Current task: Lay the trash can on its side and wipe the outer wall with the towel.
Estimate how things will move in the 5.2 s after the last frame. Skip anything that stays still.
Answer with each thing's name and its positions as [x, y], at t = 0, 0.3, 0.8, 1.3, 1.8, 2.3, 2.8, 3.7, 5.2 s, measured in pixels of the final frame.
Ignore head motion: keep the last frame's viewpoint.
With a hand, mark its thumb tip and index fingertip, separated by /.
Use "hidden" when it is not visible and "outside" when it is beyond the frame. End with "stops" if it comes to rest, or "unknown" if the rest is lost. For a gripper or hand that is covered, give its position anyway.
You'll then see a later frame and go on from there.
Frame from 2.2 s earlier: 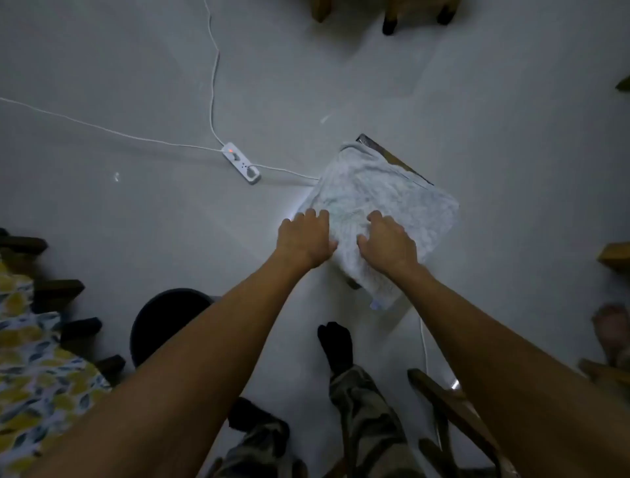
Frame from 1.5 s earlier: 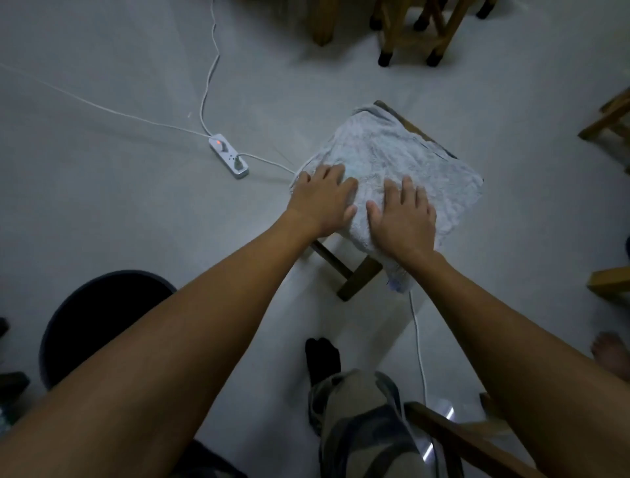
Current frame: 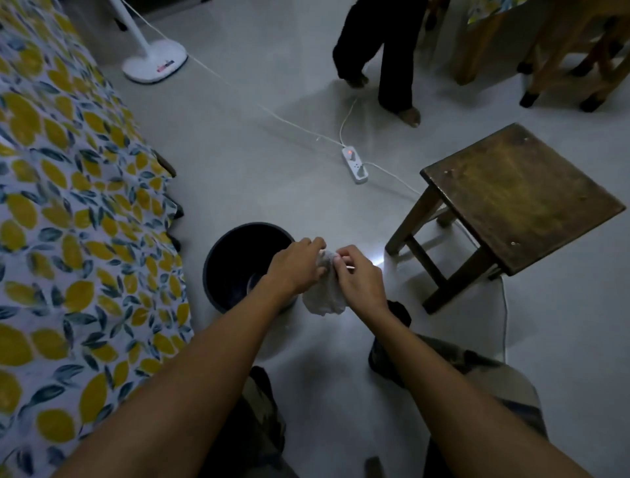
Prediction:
light grey towel: [326, 284] [334, 274] [322, 267] [326, 259] [336, 255] [316, 260] [271, 283] [287, 271] [293, 247]
black plastic trash can: [250, 269] [250, 269] [251, 271] [265, 261] [291, 278] [287, 282] [291, 284] [287, 284] [285, 285]
left hand: [327, 266]/[323, 247] [313, 268]/[304, 255] [302, 271]/[294, 265] [260, 252]/[258, 247] [263, 272]/[257, 265] [272, 289]/[249, 257] [273, 282]/[261, 249] [272, 285]/[259, 252] [276, 292]/[258, 247]
right hand: [337, 254]/[334, 259] [341, 259]/[336, 262] [333, 257]/[330, 257] [339, 244]/[336, 243] [349, 239]/[346, 239] [326, 244]/[324, 244] [276, 277]/[276, 267] [268, 268]/[271, 251] [289, 234]/[295, 243]

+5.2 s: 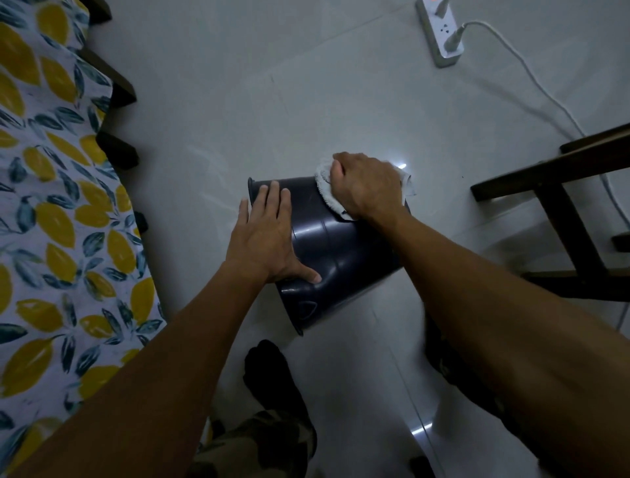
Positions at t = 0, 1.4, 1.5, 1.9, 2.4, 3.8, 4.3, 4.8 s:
light grey towel: [349, 189] [387, 206] [391, 209] [395, 216] [409, 224] [392, 296] [382, 243] [368, 291]
black plastic trash can: [325, 248] [330, 250] [334, 251] [328, 197] [338, 251] [340, 304] [336, 308] [331, 305]
left hand: [323, 277]/[285, 186] [333, 289]/[290, 194] [337, 293]/[299, 198] [302, 266]/[294, 185] [339, 276]/[308, 232] [345, 349]/[305, 246] [347, 348]/[298, 253] [351, 341]/[294, 255]
right hand: [342, 162]/[347, 178] [395, 170]/[404, 177] [407, 173]/[413, 182] [425, 175]/[425, 182] [446, 189]/[445, 190] [374, 291]/[390, 263] [366, 223]/[373, 227] [335, 297]/[345, 267]

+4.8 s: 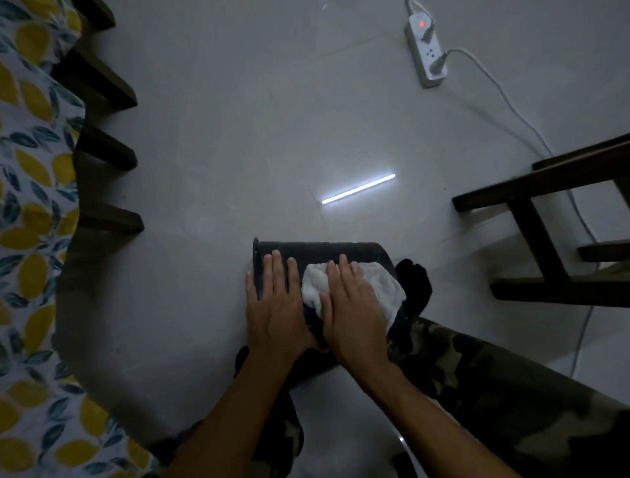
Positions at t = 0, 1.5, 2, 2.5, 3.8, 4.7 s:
light grey towel: [354, 291] [361, 255] [386, 232] [389, 243] [346, 233] [357, 244]
black plastic trash can: [320, 304] [318, 304] [318, 279] [312, 221] [310, 298] [308, 296]
left hand: [338, 337]/[287, 257] [334, 341]/[287, 252] [334, 314]/[304, 235] [312, 278]/[284, 238] [324, 325]/[280, 239] [325, 324]/[284, 237]
right hand: [324, 296]/[334, 269] [341, 237]/[346, 231] [404, 196]/[400, 208] [417, 207]/[408, 212] [353, 228]/[354, 222] [358, 229]/[363, 220]

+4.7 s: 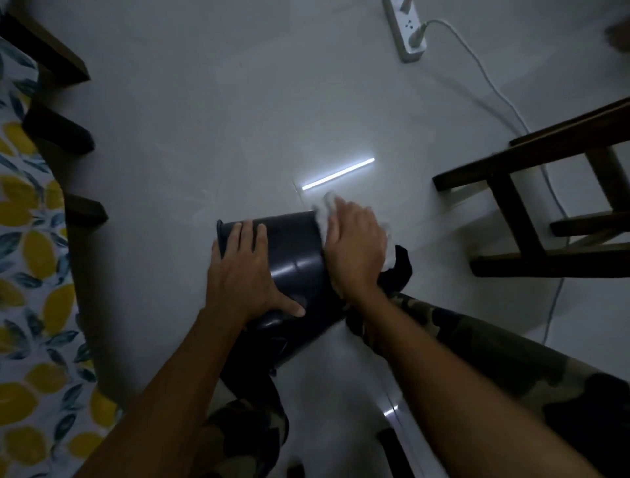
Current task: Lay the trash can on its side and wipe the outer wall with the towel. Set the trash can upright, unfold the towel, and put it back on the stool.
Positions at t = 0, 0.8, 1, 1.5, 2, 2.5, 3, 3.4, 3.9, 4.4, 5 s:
light grey towel: [340, 227] [361, 229] [369, 258] [379, 266] [394, 276] [426, 299] hidden hidden hidden hidden hidden
black plastic trash can: [290, 283] [292, 284] [296, 277] [240, 216] [261, 209] stops
left hand: [308, 310]/[262, 222] [312, 309]/[259, 225] [306, 303]/[262, 220] [353, 269]/[364, 235] [364, 295]/[402, 243] [424, 216]/[427, 231] unknown
right hand: [341, 211]/[345, 201] [374, 214]/[380, 199] [382, 244]/[385, 224] [339, 263]/[333, 259] [374, 268]/[369, 258] [413, 329]/[425, 244] unknown

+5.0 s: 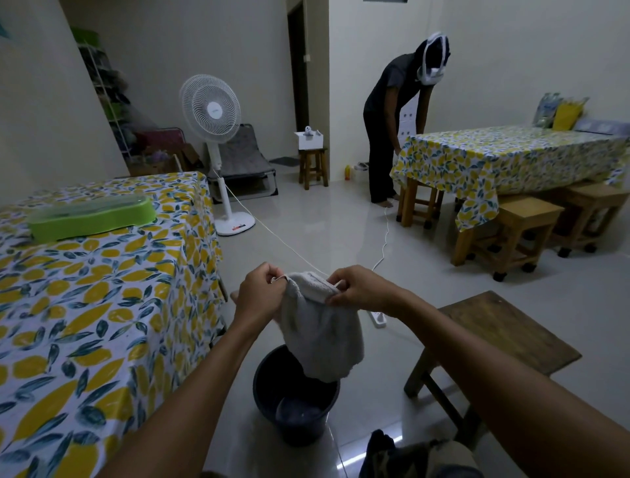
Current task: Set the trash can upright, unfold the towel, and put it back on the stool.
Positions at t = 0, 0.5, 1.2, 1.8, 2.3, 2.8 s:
light grey towel: [320, 325] [308, 324] [364, 296] [456, 323] [481, 330] [489, 339]
left hand: [281, 279]/[283, 282] [292, 271]/[295, 268] [314, 279]/[303, 281] [406, 273]/[405, 264] [436, 281]/[436, 269] [487, 288]/[485, 279]
right hand: [329, 296]/[326, 288] [320, 276]/[318, 278] [414, 220]/[423, 221] [544, 301]/[553, 291] [547, 334]/[551, 330] [576, 348]/[579, 343]

